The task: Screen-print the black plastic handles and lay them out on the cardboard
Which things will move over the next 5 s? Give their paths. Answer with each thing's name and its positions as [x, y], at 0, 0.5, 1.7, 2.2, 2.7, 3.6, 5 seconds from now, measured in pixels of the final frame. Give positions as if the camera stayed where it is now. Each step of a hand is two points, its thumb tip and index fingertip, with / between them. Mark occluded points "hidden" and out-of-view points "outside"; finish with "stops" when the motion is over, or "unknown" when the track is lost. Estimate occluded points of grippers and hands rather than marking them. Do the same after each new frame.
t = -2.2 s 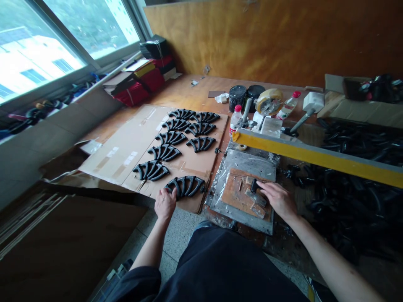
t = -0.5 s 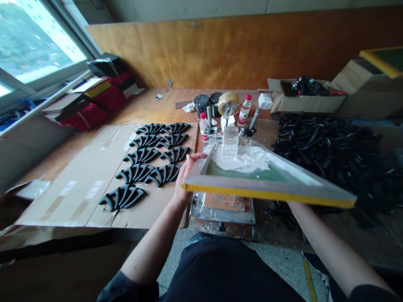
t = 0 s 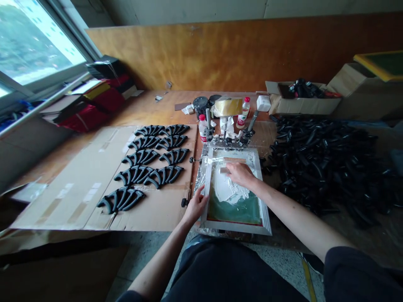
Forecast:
yellow-edged screen printing frame: [234, 190] [234, 190] [263, 150] [263, 150] [263, 150] [236, 192] [251, 170]
small squeegee: [225, 169] [222, 193] [230, 135] stops
black plastic handle: hidden hidden [202, 192] [187, 195] [163, 201] stops
black plastic handle: hidden hidden hidden [269, 175] [224, 189] hidden hidden
left hand: [208, 195]/[205, 186] [208, 195]/[205, 187] [205, 195]/[208, 201] unknown
right hand: [228, 175]/[227, 173] [234, 194]/[229, 195] [231, 185]/[229, 189] [267, 179]/[266, 169] [225, 190]/[227, 188] [247, 159]/[250, 146] [267, 145]/[265, 146]

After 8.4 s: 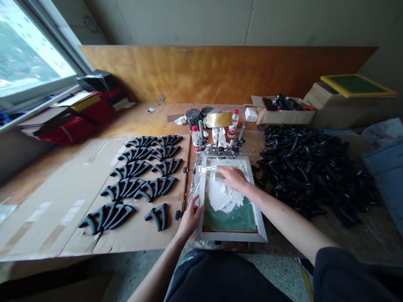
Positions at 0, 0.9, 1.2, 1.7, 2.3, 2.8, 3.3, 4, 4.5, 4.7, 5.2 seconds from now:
yellow-edged screen printing frame: [229, 198] [231, 199] [243, 181] [245, 157] [245, 157] [247, 156] [232, 197] [228, 196] [229, 198] [235, 194] [253, 158]
small squeegee: [220, 174] [218, 172] [226, 146] [226, 146] [226, 146] [226, 146] [226, 146] [224, 204] [219, 174] [222, 142] [222, 142]
black plastic handle: hidden hidden hidden [202, 206] [147, 221] stops
black plastic handle: hidden hidden hidden hidden [266, 200] [219, 197] hidden hidden hidden hidden [219, 190]
left hand: [203, 205]/[200, 196] [200, 202]/[197, 193] [185, 171]/[196, 171] [212, 202]/[219, 206] [161, 222]/[154, 237] [184, 163]/[191, 164] [198, 198]/[199, 193] [201, 205]/[199, 199] [201, 203]/[198, 194] [190, 186]/[198, 185] [213, 189]/[219, 192]
right hand: [221, 178]/[220, 175] [219, 178]/[215, 169] [260, 157]/[257, 157] [214, 204]/[215, 204] [271, 205]/[267, 203] [219, 197]/[221, 195] [255, 171]/[254, 169] [227, 203]/[227, 206] [218, 181]/[214, 171] [245, 151]/[244, 145] [223, 195]/[225, 196]

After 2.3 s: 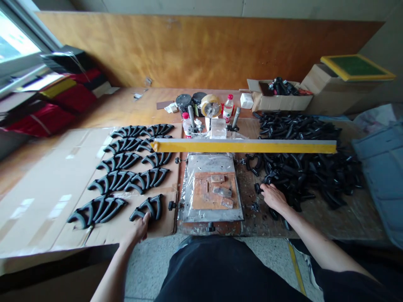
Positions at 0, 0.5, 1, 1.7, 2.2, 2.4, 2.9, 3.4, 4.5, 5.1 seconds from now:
yellow-edged screen printing frame: [239, 144] [241, 144] [225, 186] [222, 186] [223, 187] [227, 184] [247, 147] [247, 147] [227, 185] [223, 184]
small squeegee: [218, 128] [218, 128] [218, 128] [215, 195] [211, 164] [214, 130] [214, 130] [214, 130] [214, 130] [213, 195]
black plastic handle: [259, 188] [212, 186] hidden hidden hidden hidden [212, 181] [128, 232] [136, 217] [136, 217]
left hand: [154, 213]/[147, 228] [170, 153]/[179, 155] [188, 189]/[191, 184] [194, 195]/[192, 189] [193, 194]/[190, 185] [179, 178]/[189, 176] [205, 180]/[212, 182] [142, 220]/[148, 227] [187, 189]/[189, 181] [194, 196]/[192, 187]
right hand: [264, 192]/[260, 190] [212, 187]/[214, 185] [249, 160]/[248, 158] [220, 193]/[220, 196] [210, 171]/[207, 161] [239, 139]/[238, 132] [216, 185]/[219, 186] [261, 171]/[256, 171] unknown

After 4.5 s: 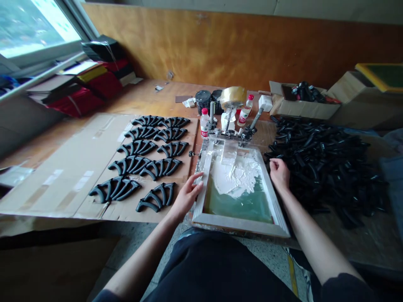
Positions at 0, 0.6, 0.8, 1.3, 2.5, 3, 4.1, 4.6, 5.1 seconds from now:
yellow-edged screen printing frame: [238, 185] [232, 183] [232, 186] [235, 187] [232, 140] stops
small squeegee: [229, 154] [225, 191] [226, 184] [235, 127] stops
large folding cardboard sheet: [106, 166] [106, 166] [106, 166] [106, 166] [106, 166] [106, 166] [101, 166] [83, 176] [42, 159]
black plastic handle: hidden hidden hidden hidden [137, 222] [148, 195] [156, 200] stops
left hand: [203, 181]/[204, 175] [205, 189]/[203, 181] [206, 190]/[203, 182] [205, 185]/[202, 176] [141, 211]/[148, 218] [146, 192]/[146, 203] unknown

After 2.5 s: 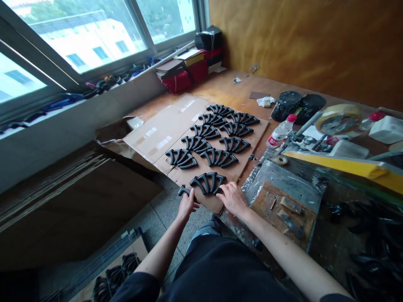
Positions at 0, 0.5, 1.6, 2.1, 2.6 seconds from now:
large folding cardboard sheet: [186, 143] [186, 143] [179, 137] [168, 139] [155, 120]
black plastic handle: [185, 191] [198, 174] [202, 181] stops
left hand: [196, 188]/[197, 195] [202, 173]/[198, 181] unknown
right hand: [217, 195]/[220, 190] [214, 193]/[215, 185] [211, 208]/[209, 202] [206, 201]/[200, 194] [221, 163]/[214, 158]

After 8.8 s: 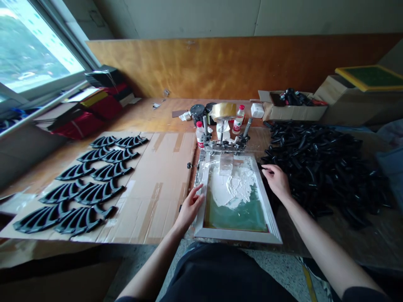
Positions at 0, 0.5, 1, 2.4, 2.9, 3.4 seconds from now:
yellow-edged screen printing frame: [234, 196] [233, 194] [233, 194] [242, 157] [254, 154] [235, 195]
small squeegee: [226, 164] [224, 195] [225, 199] [224, 139] stops
black plastic handle: hidden hidden hidden [266, 188] [222, 193] hidden
right hand: [259, 171]/[257, 164] [232, 194]/[227, 195] [228, 197]/[224, 196] [267, 192]/[265, 184] [224, 194]/[220, 191] unknown

